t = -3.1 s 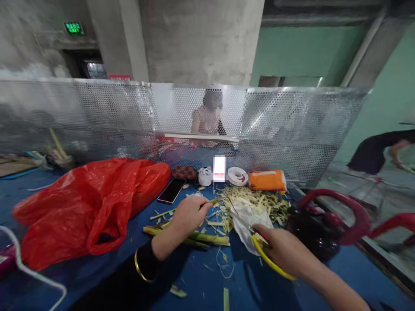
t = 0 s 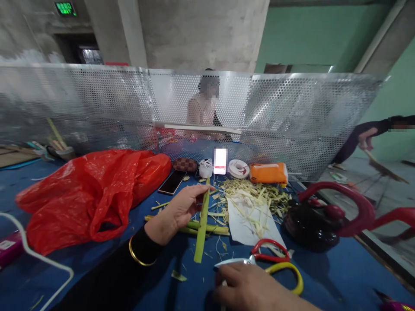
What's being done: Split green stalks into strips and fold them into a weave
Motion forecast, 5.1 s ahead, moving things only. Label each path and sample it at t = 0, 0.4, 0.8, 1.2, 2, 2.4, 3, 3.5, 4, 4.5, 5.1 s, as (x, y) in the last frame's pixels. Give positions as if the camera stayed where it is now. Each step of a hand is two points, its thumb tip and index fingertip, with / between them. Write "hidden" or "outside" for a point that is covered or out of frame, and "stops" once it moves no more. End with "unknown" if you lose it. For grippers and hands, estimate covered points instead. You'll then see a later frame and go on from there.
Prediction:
tapered green stalk husk: (203, 221) (211, 228) (214, 214) (212, 208) (210, 195) (213, 190) (212, 191) (208, 193) (212, 189) (212, 192) (213, 195)
left hand: (212, 187)/(214, 190) (219, 193)/(219, 197) (213, 187)/(211, 195) (205, 184)/(205, 189) (216, 201)/(217, 200) (220, 207)/(222, 207) (222, 214)/(220, 213) (219, 204)/(212, 209) (219, 202)/(218, 204) (220, 209)/(223, 210) (223, 213)/(222, 217)
right hand: (225, 298)/(222, 300) (237, 260)/(236, 265) (212, 219)/(220, 217) (219, 214)/(219, 222) (223, 212)/(227, 218) (223, 209)/(229, 217) (228, 206)/(227, 213) (225, 205)/(225, 210) (222, 202)/(227, 209) (221, 207)/(225, 211) (220, 207)/(226, 217)

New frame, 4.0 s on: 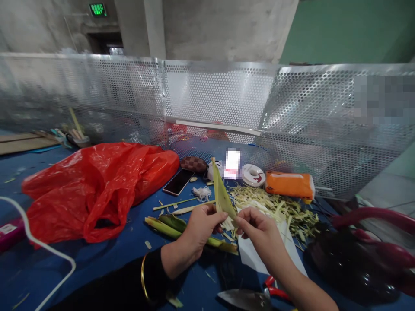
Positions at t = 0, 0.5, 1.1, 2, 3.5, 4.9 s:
tapered green stalk husk: (222, 197) (222, 200) (222, 203) (223, 204) (226, 205) (230, 211)
left hand: (229, 214)/(228, 216) (230, 223)/(233, 223) (233, 227)/(231, 233) (233, 232)/(232, 236) (239, 216)/(236, 233) (240, 222)/(236, 235)
right hand: (234, 214)/(238, 224) (232, 221)/(236, 225) (231, 221)/(237, 234) (230, 223)/(237, 232) (231, 221)/(238, 237) (232, 219)/(238, 230)

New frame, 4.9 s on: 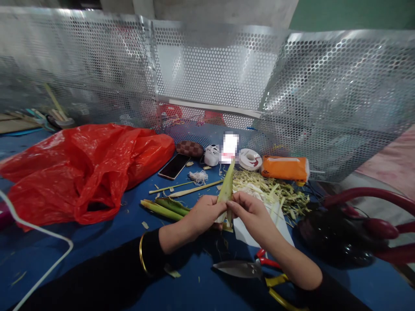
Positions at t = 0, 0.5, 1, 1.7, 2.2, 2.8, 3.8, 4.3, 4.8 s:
tapered green stalk husk: (226, 193) (222, 194) (223, 194) (224, 196) (224, 200) (223, 204) (224, 204) (221, 199) (217, 189)
left hand: (235, 203)/(230, 215) (228, 198)/(227, 208) (233, 198)/(230, 207) (235, 200)/(232, 211) (236, 202)/(232, 210) (234, 197)/(232, 208) (235, 199)/(228, 212) (227, 194)/(225, 208) (221, 188)/(219, 200)
right hand: (227, 201)/(233, 211) (224, 206)/(229, 218) (224, 205)/(229, 216) (226, 202)/(231, 212) (225, 202)/(231, 214) (227, 203)/(229, 214) (228, 202)/(229, 208) (220, 206)/(227, 215) (223, 205)/(227, 217)

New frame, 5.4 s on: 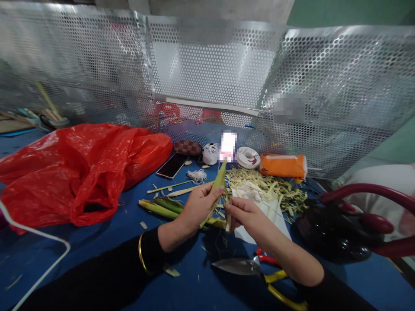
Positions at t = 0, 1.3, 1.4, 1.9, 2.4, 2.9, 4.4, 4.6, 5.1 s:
tapered green stalk husk: (217, 188) (221, 198) (221, 197) (225, 198) (228, 196) (228, 195) (202, 205) (205, 207) (213, 216)
long brownish-green husk strip: hidden hidden hidden hidden (237, 236) (238, 230) (275, 217) (262, 225) hidden
left hand: (225, 188)/(223, 197) (231, 206)/(220, 214) (231, 204)/(221, 213) (232, 204)/(226, 210) (229, 198)/(221, 208) (229, 199)/(222, 208) (217, 183)/(217, 191) (220, 185)/(219, 192) (225, 191)/(221, 200)
right hand: (221, 204)/(228, 216) (240, 195)/(239, 199) (238, 197)/(235, 197) (231, 196)/(236, 210) (235, 198)/(241, 213) (236, 195)/(243, 209) (258, 181)/(268, 194) (249, 193)/(255, 199) (205, 225)/(210, 228)

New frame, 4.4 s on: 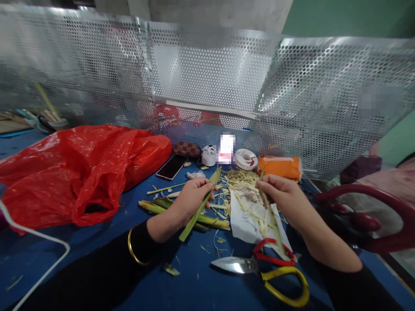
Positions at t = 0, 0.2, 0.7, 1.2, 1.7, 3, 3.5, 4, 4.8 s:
tapered green stalk husk: (202, 206) (204, 207) (212, 216) (215, 260) (210, 263) (205, 250) (206, 247) (213, 235) (210, 232)
long brownish-green husk strip: (271, 216) (259, 224) hidden hidden hidden hidden hidden hidden hidden
left hand: (216, 184)/(216, 192) (219, 186)/(218, 193) (223, 192)/(220, 200) (222, 244)/(219, 250) (224, 256)/(220, 256) (214, 238)/(212, 240) (209, 234)/(208, 241) (224, 262)/(223, 255) (224, 271)/(224, 268)
right hand: (255, 182)/(264, 194) (247, 194)/(252, 199) (205, 224)/(209, 228) (220, 267)/(225, 271) (266, 244)/(266, 241) (256, 236)/(252, 224) (198, 288)/(209, 291) (222, 268)/(224, 271) (218, 266)/(225, 272)

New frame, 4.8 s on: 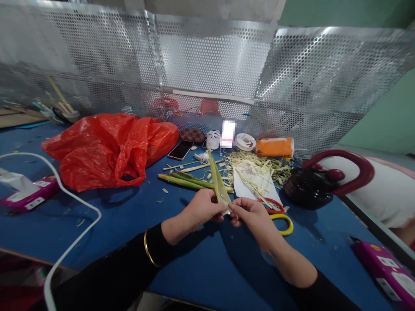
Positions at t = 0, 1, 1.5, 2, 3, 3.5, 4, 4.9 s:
tapered green stalk husk: (219, 186) (223, 186) (224, 187) (225, 185) (233, 187) (233, 190) (230, 194) (235, 197)
left hand: (230, 208)/(230, 207) (232, 210)/(229, 215) (234, 216)/(229, 219) (234, 212)/(232, 216) (236, 199)/(227, 214) (235, 198)/(231, 210) (240, 200)/(236, 213) (237, 203)/(232, 216)
right hand: (226, 202)/(231, 210) (226, 204)/(230, 213) (228, 209)/(230, 216) (231, 205)/(233, 211) (231, 209)/(229, 211) (225, 204)/(230, 214) (227, 207)/(224, 218) (230, 200)/(236, 209)

